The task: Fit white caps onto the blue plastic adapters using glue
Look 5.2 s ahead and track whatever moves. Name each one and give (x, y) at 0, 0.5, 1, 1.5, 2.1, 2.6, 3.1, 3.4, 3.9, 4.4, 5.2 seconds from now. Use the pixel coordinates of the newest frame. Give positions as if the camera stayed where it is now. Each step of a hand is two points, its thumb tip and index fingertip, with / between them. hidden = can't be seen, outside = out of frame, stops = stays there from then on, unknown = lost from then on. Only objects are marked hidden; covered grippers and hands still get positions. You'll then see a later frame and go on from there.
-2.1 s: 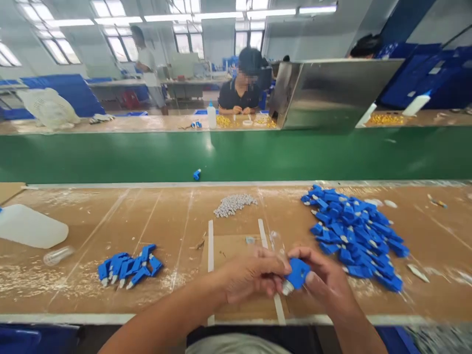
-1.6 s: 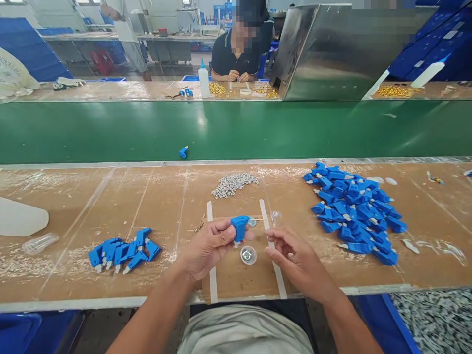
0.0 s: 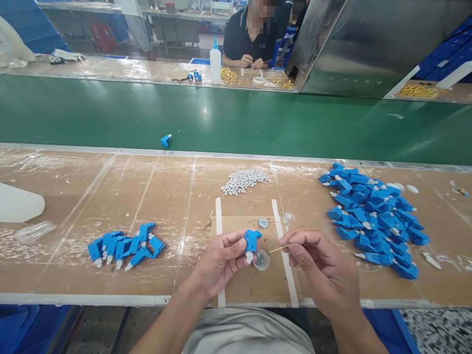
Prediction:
blue plastic adapter: (251, 243) (249, 242) (247, 244) (240, 242) (227, 224) (216, 211) (216, 215) (254, 221) (276, 237) (272, 254) (262, 266)
thin wooden glue stick: (279, 249) (264, 246) (262, 248) (262, 250) hidden hidden hidden hidden hidden hidden hidden
small white cap: hidden hidden hidden hidden hidden hidden (254, 195) (274, 227) (285, 246) (279, 248) hidden
left hand: (249, 241)/(258, 236) (249, 243)/(260, 237) (250, 245)/(260, 236) (244, 242)/(254, 233) (229, 233)/(235, 224) (228, 232)/(238, 225) (228, 229)/(237, 219) (250, 229)/(253, 213) (267, 236)/(268, 221) (267, 241)/(271, 247) (274, 249)/(279, 256)
right hand: (293, 246)/(287, 247) (279, 247)/(272, 248) (274, 250)/(267, 252) (278, 248)/(273, 251) (268, 208)/(267, 210) (245, 190)/(242, 196) (253, 194)/(252, 196) (277, 227)/(275, 230) (289, 247)/(283, 251) (288, 253)/(281, 259) (293, 260)/(278, 261)

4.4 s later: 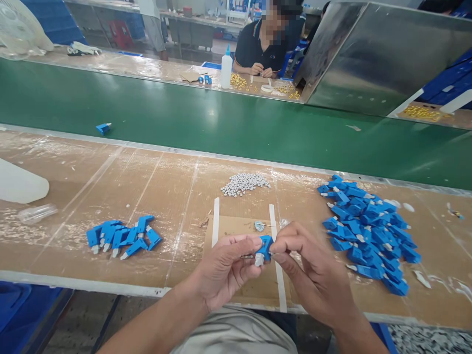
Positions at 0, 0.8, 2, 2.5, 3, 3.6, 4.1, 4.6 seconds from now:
blue plastic adapter: (264, 248) (253, 257) (259, 121) stops
blue plastic adapter: hidden hidden hidden hidden hidden (412, 277) (398, 283) (415, 294)
large pile of blue adapters: (367, 230) (367, 230) (367, 230) (360, 219) (344, 216) (366, 216) (361, 227) (361, 227)
left hand: (261, 241)/(264, 248) (267, 249)/(271, 256) (305, 162)/(303, 155) (339, 194)/(334, 192) (359, 175)/(352, 169) (370, 184)/(356, 181) (391, 294)/(389, 279) (387, 349)/(374, 341)
right hand: (280, 255)/(273, 259) (284, 261)/(270, 260) (351, 267)/(345, 276) (417, 264)/(406, 273) (388, 194)/(386, 189) (414, 274)/(411, 269) (386, 277)/(393, 275) (404, 293)/(420, 300)

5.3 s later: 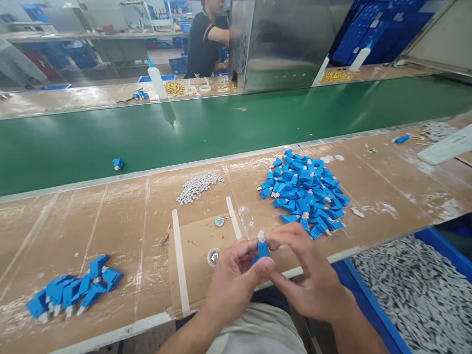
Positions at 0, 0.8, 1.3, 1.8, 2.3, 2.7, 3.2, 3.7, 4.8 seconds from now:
blue plastic adapter: (262, 250) (173, 260) (177, 263) (195, 271) (192, 272) (191, 272) (179, 261) (171, 259) (186, 263)
left hand: (275, 260)/(277, 254) (169, 251)/(185, 249) (177, 259)/(186, 253) (202, 261)/(214, 268) (201, 261)/(213, 270) (201, 263)/(210, 266) (180, 258)/(185, 259) (175, 253)/(185, 257) (194, 252)/(203, 258)
right hand: (274, 265)/(271, 241) (217, 255)/(216, 259) (221, 256)/(218, 264) (222, 250)/(216, 253) (221, 250)/(214, 254) (219, 257)/(208, 261) (222, 254)/(219, 249) (198, 204)/(195, 208) (209, 245)/(210, 246)

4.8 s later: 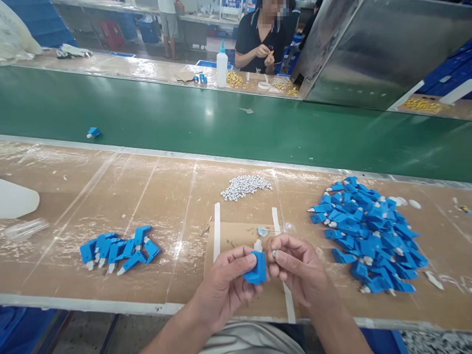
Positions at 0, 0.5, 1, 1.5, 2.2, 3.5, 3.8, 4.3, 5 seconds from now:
blue plastic adapter: (257, 267) (262, 272) (267, 274) (275, 276) (266, 276) (200, 146) (188, 140) stops
blue plastic adapter: hidden hidden hidden hidden hidden hidden hidden (322, 186) (308, 254)
small white cap: (274, 254) (282, 267) (279, 271) hidden hidden hidden hidden hidden hidden
left hand: (256, 255)/(262, 264) (270, 259)/(275, 278) (271, 261)/(276, 278) (280, 263)/(283, 281) (282, 259)/(288, 275) (267, 145)/(264, 141) (334, 201)/(328, 199) (331, 197)/(329, 198) (314, 264)/(319, 255)
right hand: (276, 254)/(274, 255) (289, 269)/(283, 271) (291, 276)/(280, 279) (298, 275)/(287, 276) (308, 274)/(291, 275) (365, 290)/(361, 304) (359, 290)/(378, 321) (358, 282)/(365, 310) (319, 265)/(311, 249)

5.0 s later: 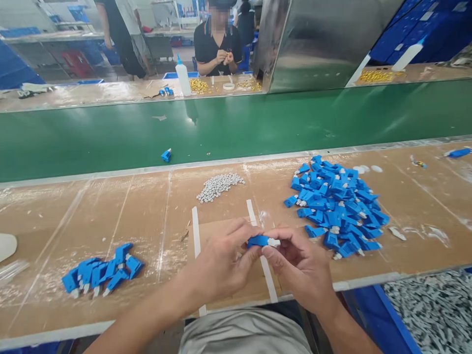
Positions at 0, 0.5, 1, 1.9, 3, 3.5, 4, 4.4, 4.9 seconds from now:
blue plastic adapter: (261, 241) (228, 239) (228, 237) (251, 264) (229, 254) (229, 263) (232, 269) (235, 255) (248, 253)
small white cap: hidden hidden hidden hidden hidden hidden hidden (225, 217) (227, 241)
left hand: (263, 249)/(270, 240) (214, 237)/(223, 240) (208, 237)/(217, 240) (226, 253)/(234, 266) (206, 247)/(212, 254) (200, 244)/(205, 253) (199, 242)/(205, 253) (203, 237)/(210, 247) (216, 241)/(227, 249)
right hand: (270, 249)/(267, 236) (238, 256)/(239, 261) (240, 262)/(234, 264) (253, 252)/(246, 254) (248, 255)/(243, 258) (233, 197)/(232, 199) (224, 196)/(224, 198) (223, 213)/(230, 219) (228, 239)/(230, 250)

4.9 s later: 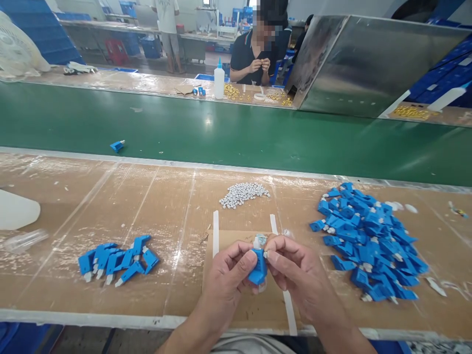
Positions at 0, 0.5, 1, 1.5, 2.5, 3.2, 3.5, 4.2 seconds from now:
blue plastic adapter: (257, 266) (259, 266) (259, 263) (212, 155) (193, 152) stops
blue plastic adapter: hidden hidden hidden hidden (340, 264) (231, 247) (230, 246) (261, 277)
thin wooden glue stick: hidden hidden hidden hidden hidden (263, 275) (260, 279) (280, 270)
left hand: (254, 251)/(262, 262) (256, 253)/(262, 259) (263, 250)/(267, 258) (261, 144)/(256, 138) (358, 272)/(341, 260) (236, 248)/(234, 237) (233, 245)/(232, 238) (260, 267)/(269, 277)
right hand: (269, 252)/(267, 263) (265, 255)/(263, 263) (270, 249)/(273, 259) (340, 284)/(334, 296) (354, 257)/(324, 237) (265, 271)/(261, 273) (264, 278)/(259, 280) (301, 267)/(296, 266)

